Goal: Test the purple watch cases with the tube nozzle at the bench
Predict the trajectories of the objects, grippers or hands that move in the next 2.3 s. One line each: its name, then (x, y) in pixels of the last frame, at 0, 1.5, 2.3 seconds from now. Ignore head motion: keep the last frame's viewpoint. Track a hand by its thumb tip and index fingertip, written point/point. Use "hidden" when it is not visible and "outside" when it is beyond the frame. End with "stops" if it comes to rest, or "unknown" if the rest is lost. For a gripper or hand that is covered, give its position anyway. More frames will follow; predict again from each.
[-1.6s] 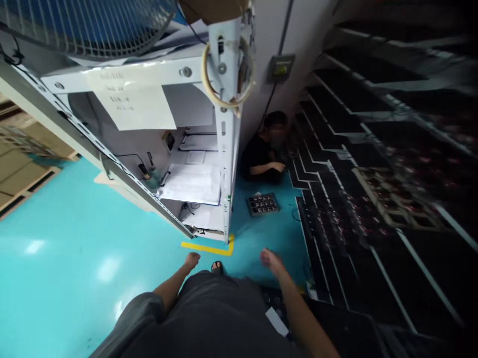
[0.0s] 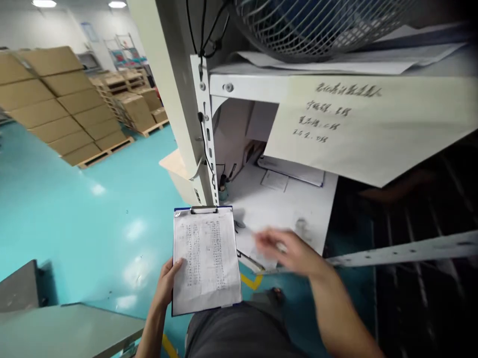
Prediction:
blue clipboard with paper sheets: (206, 260) (270, 206) (270, 206)
pen with black tip: (250, 261) (261, 223) (312, 253)
left hand: (188, 258)/(190, 258) (258, 222)/(264, 218) (245, 224)/(250, 226)

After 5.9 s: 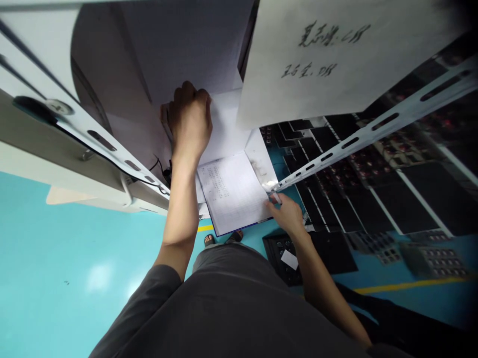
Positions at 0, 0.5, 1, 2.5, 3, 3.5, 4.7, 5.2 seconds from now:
pen with black tip: (275, 200) (245, 172) (217, 145) hidden hidden hidden (272, 141) (269, 155)
right hand: (265, 201)/(268, 198) (219, 140)/(214, 132) (217, 149)/(210, 145) unknown

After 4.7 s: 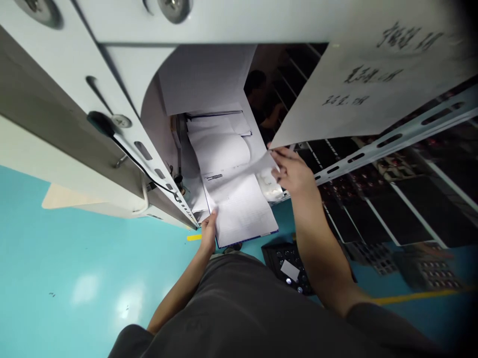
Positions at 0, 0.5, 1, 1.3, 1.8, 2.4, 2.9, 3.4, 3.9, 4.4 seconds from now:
pen with black tip: (284, 152) (280, 165) (277, 178) (276, 185) (239, 198) (234, 199) (233, 199) (234, 199) (235, 198) (249, 191)
left hand: (217, 209)/(220, 219) (219, 216)/(212, 233) (219, 213)/(214, 229) (221, 214)/(216, 227) (223, 214)/(225, 215) stops

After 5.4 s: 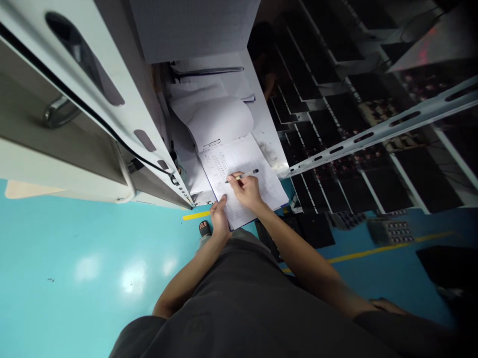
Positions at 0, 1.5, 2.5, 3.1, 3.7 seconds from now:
blue clipboard with paper sheets: (241, 181) (242, 181) (249, 198) (328, 277) (401, 315)
pen with black tip: (242, 176) (245, 174) (307, 201) (472, 347) outside
left hand: (227, 195)/(228, 196) (227, 195)/(227, 196) (236, 217)/(232, 218) (306, 295)/(291, 278) (378, 316)/(351, 299)
right hand: (228, 176)/(230, 185) (231, 173)/(234, 185) (299, 196)/(279, 198) (469, 330)/(438, 317) outside

